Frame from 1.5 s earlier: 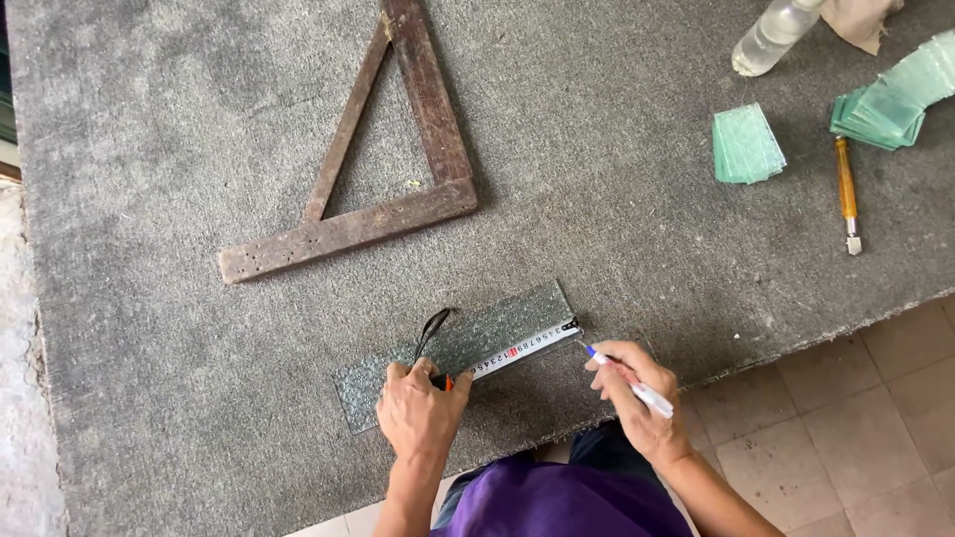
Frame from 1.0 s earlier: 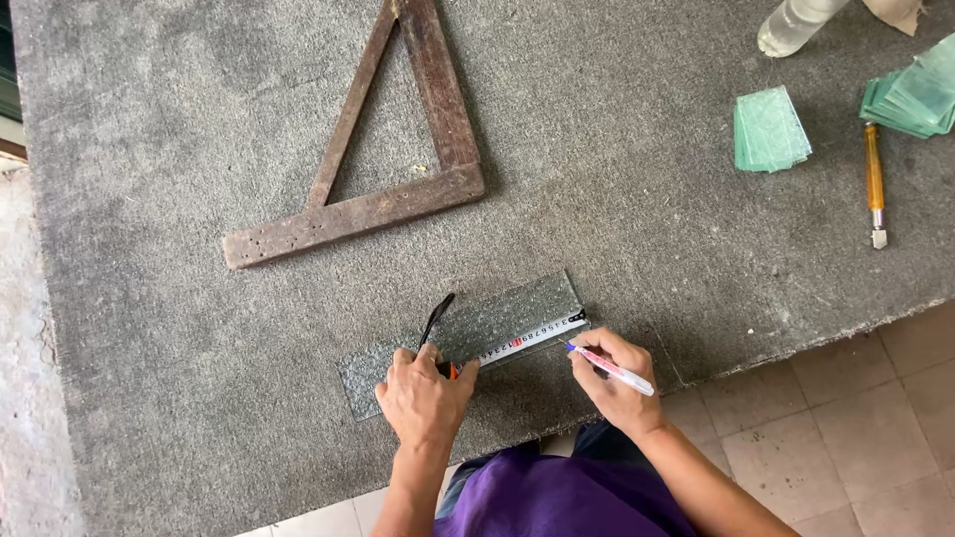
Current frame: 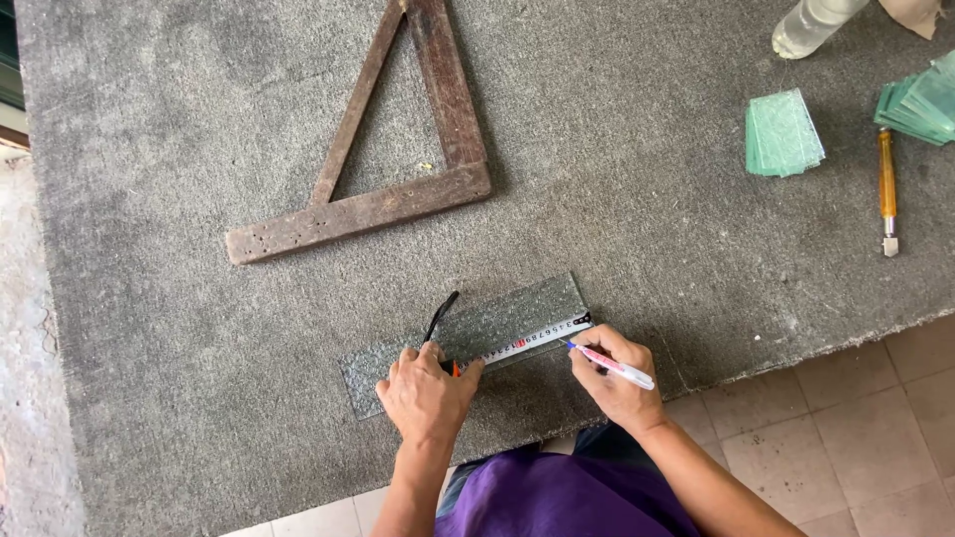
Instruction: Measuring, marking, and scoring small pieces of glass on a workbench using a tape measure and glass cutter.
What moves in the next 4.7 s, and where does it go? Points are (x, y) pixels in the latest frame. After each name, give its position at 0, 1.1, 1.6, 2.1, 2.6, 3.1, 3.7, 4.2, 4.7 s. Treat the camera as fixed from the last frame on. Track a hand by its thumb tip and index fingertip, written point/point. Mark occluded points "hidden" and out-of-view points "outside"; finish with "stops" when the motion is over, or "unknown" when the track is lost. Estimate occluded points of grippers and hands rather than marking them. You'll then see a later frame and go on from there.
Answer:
orange and black tape measure: (449, 368) (434, 323) (437, 324) (437, 326) (436, 332) (679, 241) (707, 222) stops
white marker with blue tip: (612, 365) (619, 336) (591, 322) (589, 319) (688, 308) (737, 219) stops
wooden set square: (449, 95) (449, 95) (449, 95) (449, 95) (449, 95) (449, 95) (441, 90) (487, 252) (492, 245)
amber-handled glass cutter: (888, 189) (888, 189) (888, 189) (888, 189) (888, 189) (888, 189) (875, 222) (644, 383) (590, 353)
left hand: (482, 361)/(442, 356) (465, 320)/(431, 319) (464, 320)/(432, 319) (462, 321)/(433, 319) (467, 317)/(430, 337) (701, 177)/(636, 184) (426, 233)/(391, 200) (494, 421)/(476, 369) (488, 405)/(478, 356)
right hand: (574, 351)/(576, 354) (581, 329)/(578, 320) (560, 310)/(559, 307) (560, 309)/(558, 307) (655, 321)/(662, 348) (751, 237)/(754, 252) (869, 234)/(867, 227) (627, 410)/(623, 408) (553, 365)/(555, 377)

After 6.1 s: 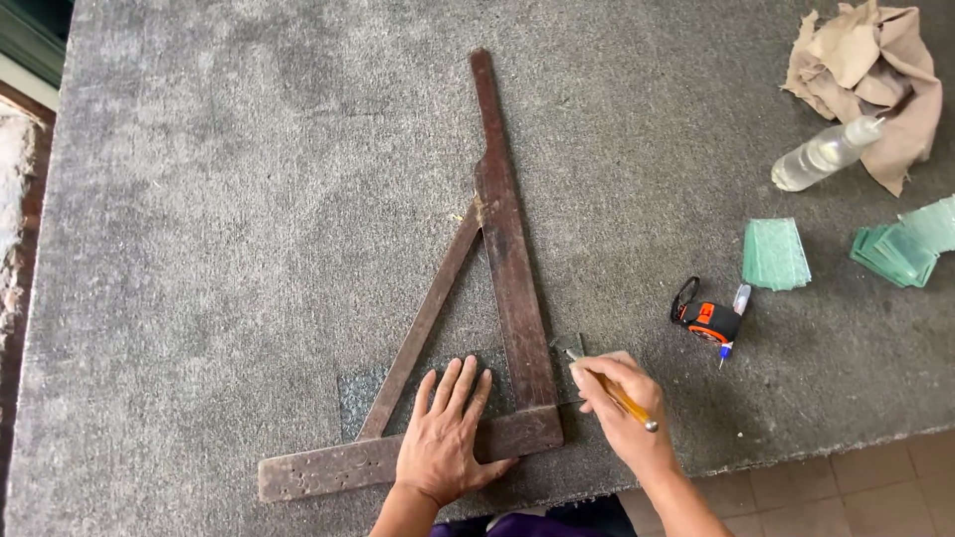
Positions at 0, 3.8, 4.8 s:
orange and black tape measure: (713, 322) (713, 322) (520, 430)
white marker with blue tip: (734, 321) (734, 321) (718, 389)
wooden set square: (516, 298) (469, 143) (469, 143)
amber-handled glass cutter: (615, 392) (904, 330) (857, 350)
left hand: (515, 462)/(489, 373) (587, 337)/(602, 326) (519, 429)/(507, 407)
right hand: (576, 377)/(571, 368) (854, 300)/(821, 328) (678, 381)/(659, 384)

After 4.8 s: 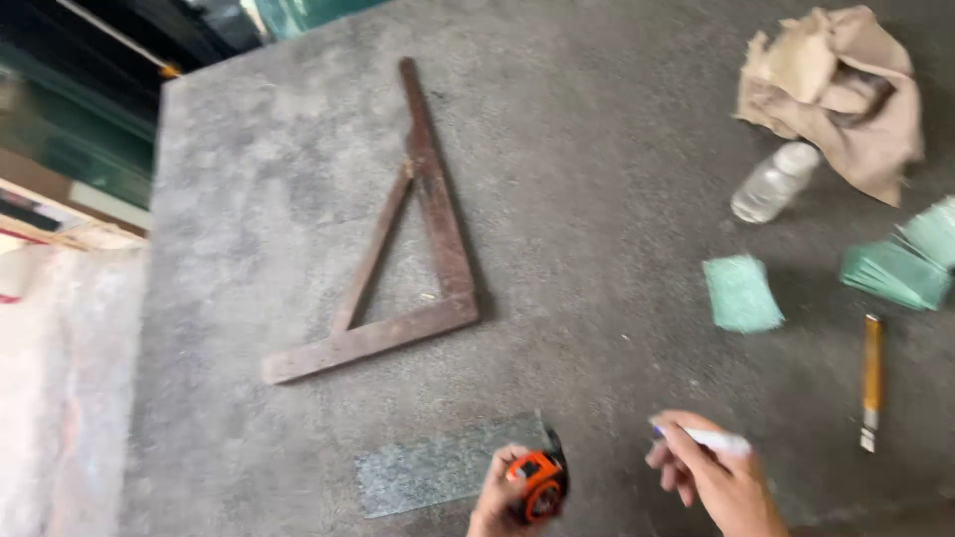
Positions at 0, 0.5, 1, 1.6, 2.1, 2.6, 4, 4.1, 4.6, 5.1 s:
orange and black tape measure: (537, 486) (478, 527) outside (421, 484) (431, 485) (431, 484) (429, 462) (427, 448) (424, 437) (425, 439)
white marker with blue tip: (704, 439) (597, 493) outside (664, 476) (605, 507) (604, 500) (640, 508) (638, 506) (590, 455) (583, 449)

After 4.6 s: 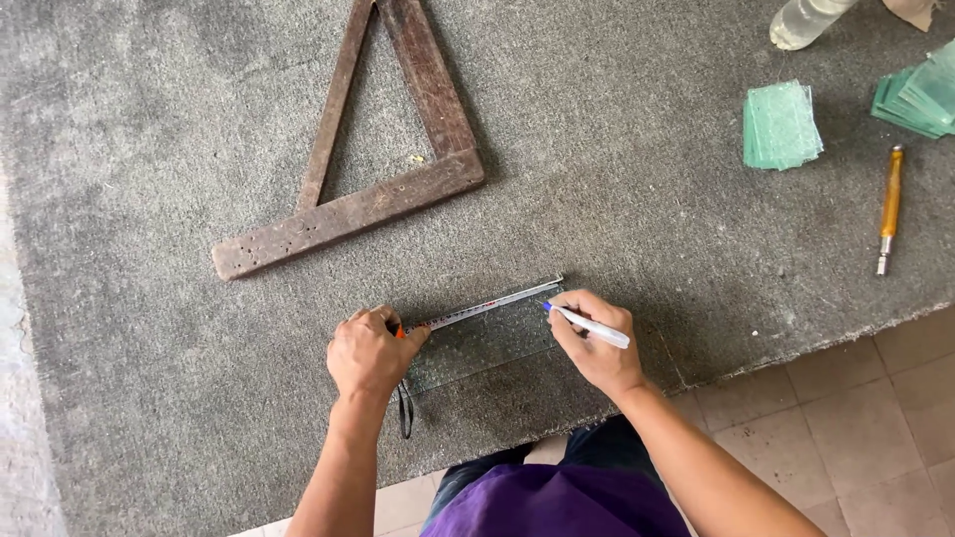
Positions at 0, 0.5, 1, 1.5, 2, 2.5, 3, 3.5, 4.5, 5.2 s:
orange and black tape measure: (395, 330) (397, 332) (395, 330) (557, 277) (720, 101) stops
white marker with blue tip: (588, 325) (579, 320) (593, 318) (758, 272) (751, 191) stops
wooden set square: (428, 78) (428, 78) (428, 78) (428, 78) (428, 78) (441, 165) (474, 255) (476, 243) stops
amber-handled glass cutter: (891, 209) (891, 209) (891, 209) (891, 209) (891, 209) (877, 283) (595, 382) (574, 377) (590, 328) (545, 309)
left hand: (421, 333)/(396, 333) (425, 333)/(397, 332) (427, 333)/(398, 333) (592, 259)/(568, 293) (472, 210)/(414, 157) (452, 325)/(420, 289) (482, 433)/(460, 380) (487, 406)/(463, 358) (497, 410)/(459, 342) (498, 410)/(461, 340)
right hand: (555, 316)/(551, 309) (548, 312)/(543, 305) (561, 310)/(555, 305) (733, 274)/(720, 306) (837, 239)/(894, 225) (846, 304)/(848, 291) (567, 401)/(560, 392) (542, 381)/(544, 393) (570, 326)/(566, 318) (538, 303)/(536, 300)

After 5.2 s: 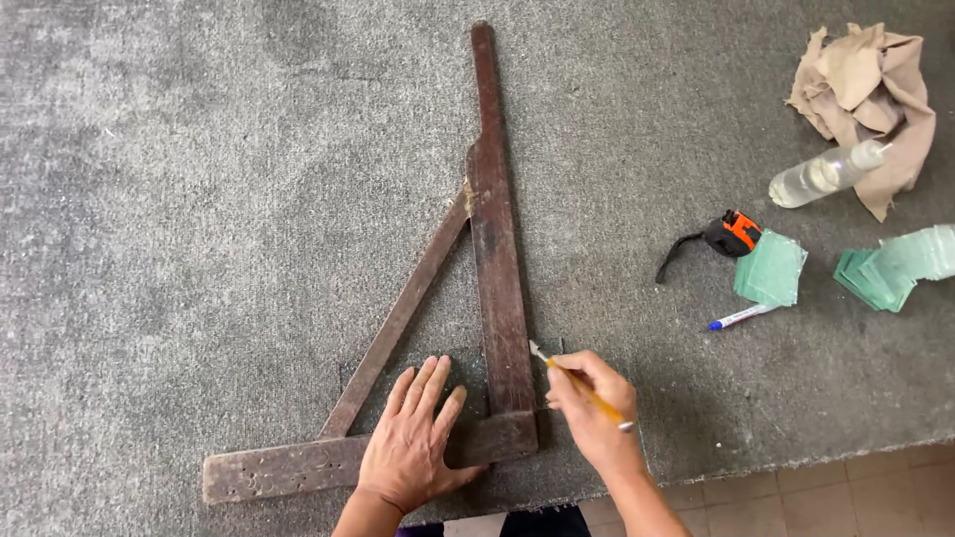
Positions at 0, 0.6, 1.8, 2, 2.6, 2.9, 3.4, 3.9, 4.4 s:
wooden set square: (501, 298) (502, 300) (459, 141) (449, 106) stops
amber-handled glass cutter: (585, 388) (588, 396) (593, 393) (555, 379) (593, 426) (683, 428) (827, 288) (868, 285) (860, 319)
long patterned glass strip: (463, 380) (463, 380) (463, 380) (463, 380) (460, 401) (461, 380) hidden hidden hidden
small patterned glass rectangle: hidden hidden hidden hidden hidden (649, 403) (783, 263) (785, 267) hidden
right hand: (554, 373)/(551, 368) (557, 371)/(562, 379) (587, 402)/(580, 390) (536, 399)/(570, 377) (542, 438)/(559, 456) (647, 432)/(638, 457) (789, 283)/(794, 310) (825, 285)/(833, 275) (789, 242)/(773, 255)

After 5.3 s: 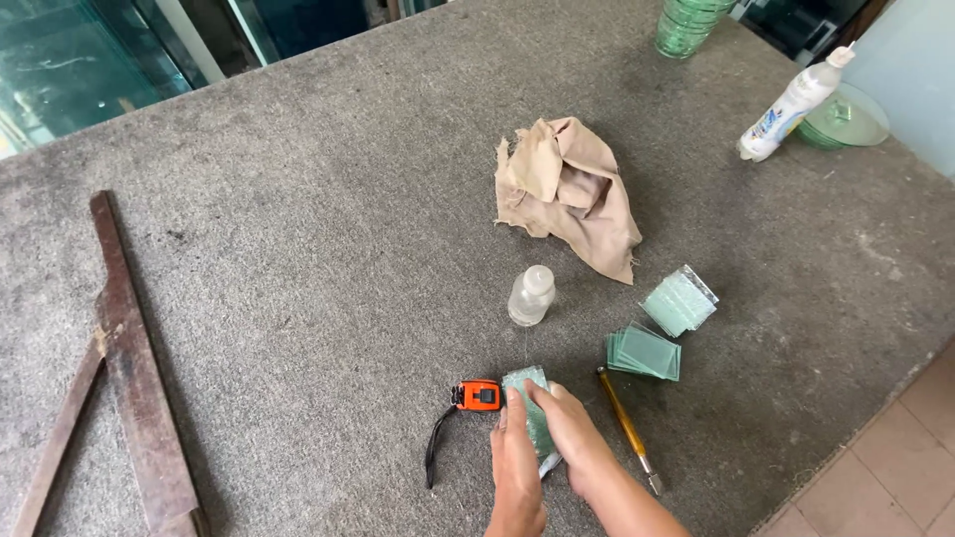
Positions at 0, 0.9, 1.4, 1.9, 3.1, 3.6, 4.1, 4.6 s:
orange and black tape measure: (477, 395) (477, 395) (477, 395) (477, 395) outside outside outside outside
white marker with blue tip: (549, 464) (549, 464) (549, 464) (522, 487) outside outside outside outside
amber-handled glass cutter: (630, 430) (639, 420) (643, 415) (658, 453) stops
stack of small green patterned glass pieces: (530, 406) (550, 399) stops
left hand: (511, 390)/(506, 405) (522, 385)/(527, 396) outside unknown
right hand: (528, 380)/(551, 381) (569, 386)/(586, 367) (644, 440)/(655, 419) (535, 487)/(537, 485) outside outside outside outside

